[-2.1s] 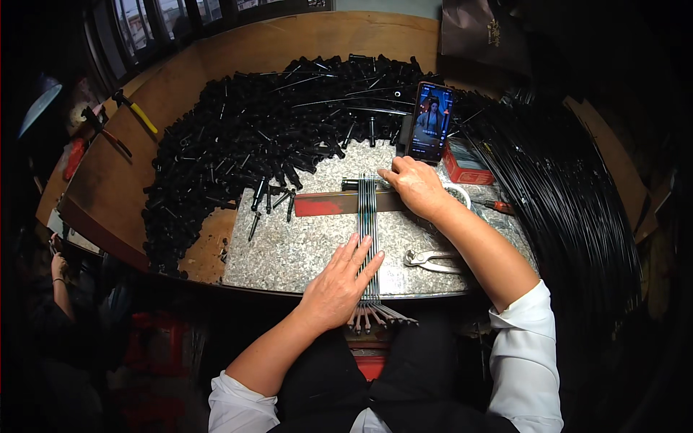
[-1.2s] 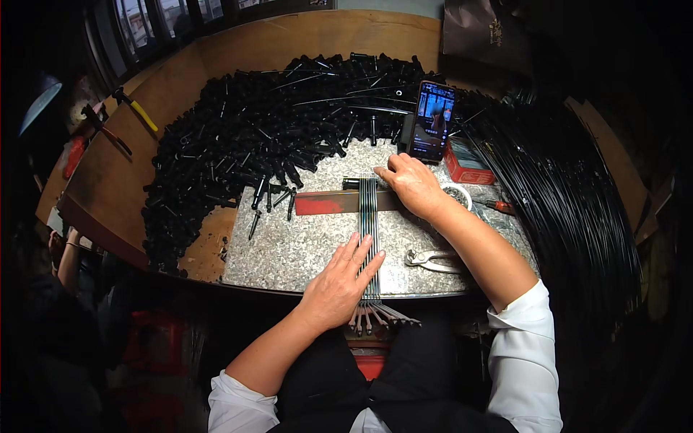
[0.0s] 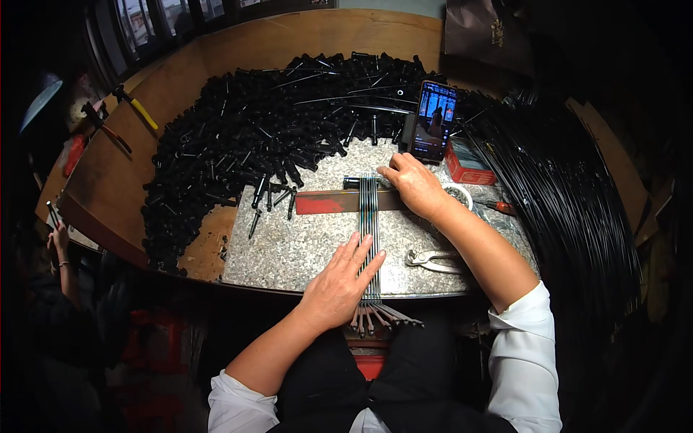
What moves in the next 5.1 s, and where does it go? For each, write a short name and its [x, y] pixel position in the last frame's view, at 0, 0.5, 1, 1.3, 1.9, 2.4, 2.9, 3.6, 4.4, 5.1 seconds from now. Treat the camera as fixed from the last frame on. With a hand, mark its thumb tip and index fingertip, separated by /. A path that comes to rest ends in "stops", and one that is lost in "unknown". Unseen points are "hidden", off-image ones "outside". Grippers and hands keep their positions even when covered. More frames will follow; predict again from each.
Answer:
bundle of black umbrella ribs: hidden hidden hidden hidden [369, 238] [381, 304] [380, 316] [383, 323] [379, 316] [384, 304]
thin silver tie wire: hidden hidden hidden hidden hidden [432, 290] [429, 302] [426, 296] [421, 306] [423, 320]
right hand: [395, 181]/[384, 171] [464, 151]/[459, 142] [472, 156]/[471, 158] [471, 154]/[469, 152] [460, 163]/[457, 159] [454, 294]/[450, 290] [455, 312]/[449, 307] [456, 303]/[442, 297] [467, 305]/[447, 304] [446, 319]/[432, 311]

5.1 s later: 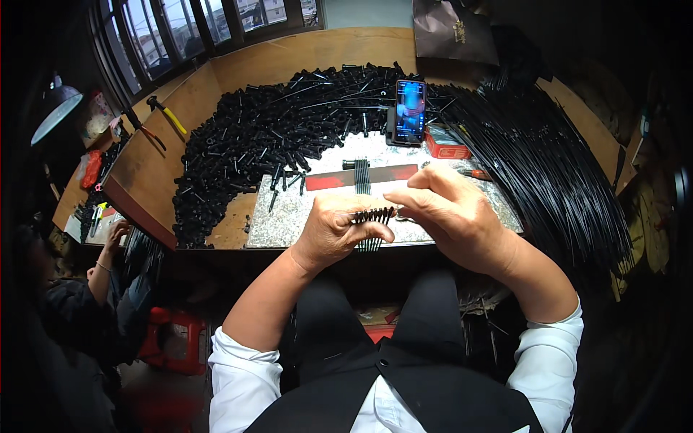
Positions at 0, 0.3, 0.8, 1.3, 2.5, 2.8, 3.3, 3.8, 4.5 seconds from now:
bundle of black umbrella ribs: [369, 219] [371, 222] [378, 215] [370, 217] [410, 216] [383, 256] [409, 251] [383, 273] [378, 281]
thin silver tie wire: [390, 208] hidden hidden hidden hidden [379, 245] [381, 238] stops
left hand: [392, 231]/[392, 213] [394, 248]/[387, 229] [376, 270]/[379, 225] [371, 195]/[372, 202] [366, 284]/[374, 279] [336, 240]/[335, 220] [396, 241]/[395, 192] [346, 210]/[338, 188] [246, 197]/[246, 194]
right hand: [409, 213]/[390, 193] [380, 224]/[368, 199] [380, 170]/[377, 161] unknown

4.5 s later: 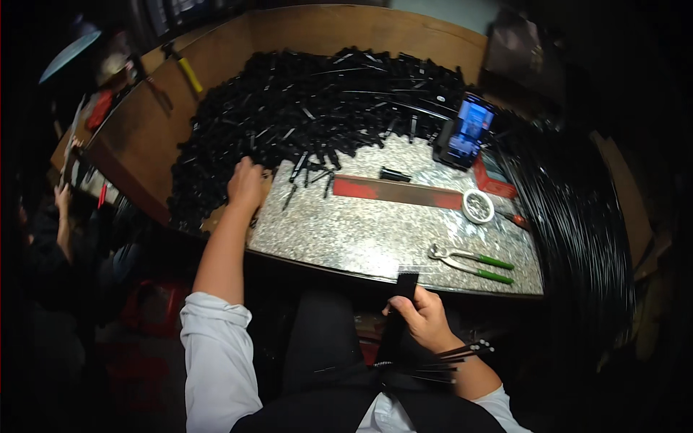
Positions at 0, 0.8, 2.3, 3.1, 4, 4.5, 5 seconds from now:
small black plastic umbrella top notch: hidden [372, 222] [385, 254] [384, 252] [385, 253] [386, 257] [382, 258]
thin silver tie wire: [409, 270] [406, 272] [397, 265] [394, 263] [392, 265] [390, 264] [381, 268]
left hand: [258, 178]/[258, 175] [373, 225]/[377, 209] [379, 254]/[388, 234] [378, 250]/[386, 233] [379, 252]/[387, 237] [378, 257]/[388, 245] [383, 280]/[385, 260]

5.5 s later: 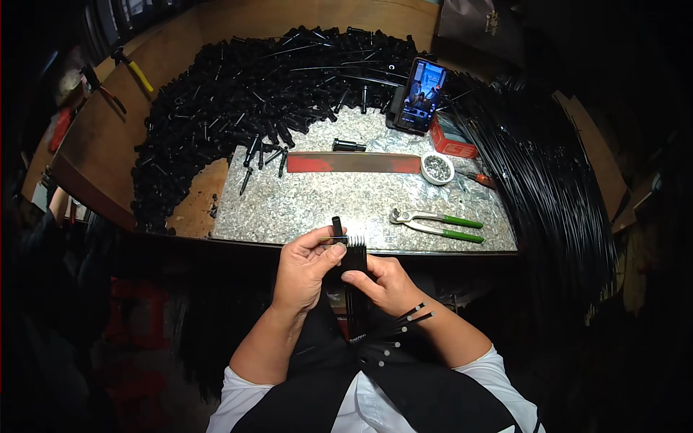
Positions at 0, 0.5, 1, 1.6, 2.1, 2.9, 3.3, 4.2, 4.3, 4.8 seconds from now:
small black plastic umbrella top notch: [338, 231] [341, 237] [344, 233] [340, 232] [340, 232] [341, 232] [339, 236] [352, 233] stops
thin silver tie wire: [344, 239] [341, 246] [356, 244] [361, 241] [360, 239] hidden hidden [373, 237] [372, 238] hidden
left hand: [341, 249]/[341, 229] [341, 254]/[348, 235] [341, 247]/[348, 239] [331, 243]/[351, 236] [329, 244]/[352, 237] [329, 242]/[354, 236] [329, 246]/[352, 237] [339, 241]/[359, 238] [340, 239]/[360, 237] [344, 241]/[369, 231]
right hand: [346, 275]/[346, 271] [349, 277]/[347, 276] [347, 276]/[350, 275] [348, 271]/[355, 281] [349, 269]/[350, 279] [349, 273]/[348, 281] [349, 272]/[350, 285] [356, 272]/[365, 288] [359, 281]/[372, 292] [373, 155]/[377, 154]

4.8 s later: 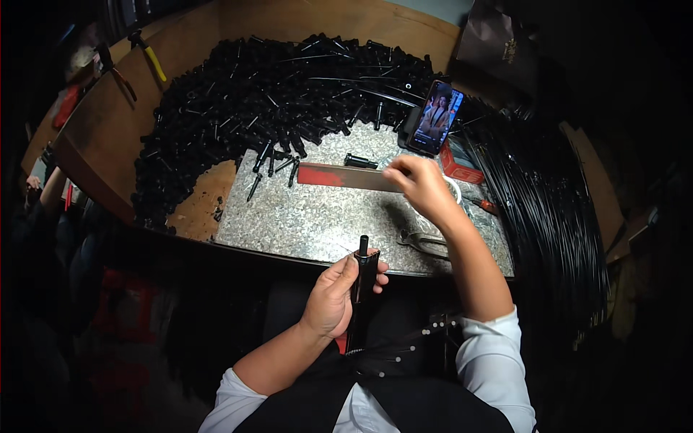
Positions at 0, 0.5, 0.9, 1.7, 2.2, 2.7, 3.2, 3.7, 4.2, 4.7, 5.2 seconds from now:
black plastic umbrella runner tube: [361, 162] [361, 151] [390, 204] [375, 233] [370, 236] [373, 232] [374, 233] [371, 236] [367, 235] [361, 235] [360, 233]
left hand: [353, 260]/[378, 251] [352, 258]/[376, 249] [359, 259]/[379, 247] [366, 261]/[390, 261] [366, 262]/[389, 263] [356, 259]/[380, 253] [360, 263]/[380, 248] [353, 261]/[379, 254] [353, 261]/[378, 256] [347, 257]/[371, 247] [350, 262]/[370, 249]
right hand: [387, 174]/[390, 173] [360, 160]/[364, 148] [394, 210]/[387, 195] [373, 239]/[372, 206] [368, 243]/[364, 210] [375, 267]/[371, 234] [372, 276]/[375, 253] [371, 281]/[372, 260] [370, 274]/[369, 256] [371, 273]/[364, 255] [369, 270]/[363, 254]

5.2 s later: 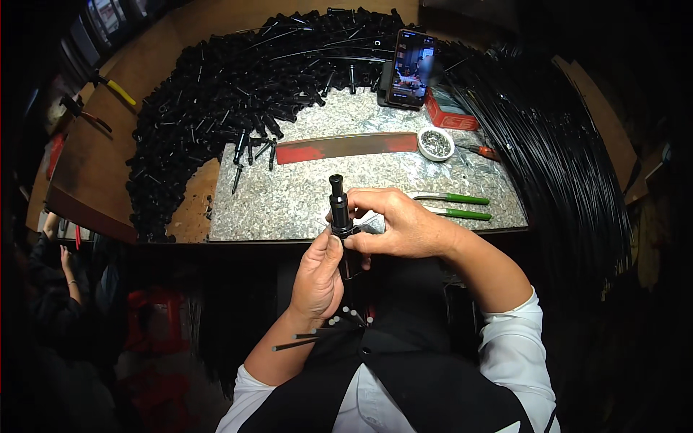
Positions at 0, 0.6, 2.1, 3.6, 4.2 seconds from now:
bundle of black umbrella ribs: [353, 284] [351, 282] [352, 284] [353, 287] [313, 272]
black plastic umbrella runner tube: [339, 204] [333, 202] [321, 208] [316, 217] [281, 193]
left hand: [334, 236]/[356, 218] [326, 231]/[353, 218] [321, 238]/[342, 222] [332, 251]/[347, 224] [260, 259]/[283, 218]
right hand: [354, 240]/[346, 225] [346, 244]/[345, 217] [343, 252]/[343, 260] [345, 262]/[353, 270] [303, 245]/[320, 248]

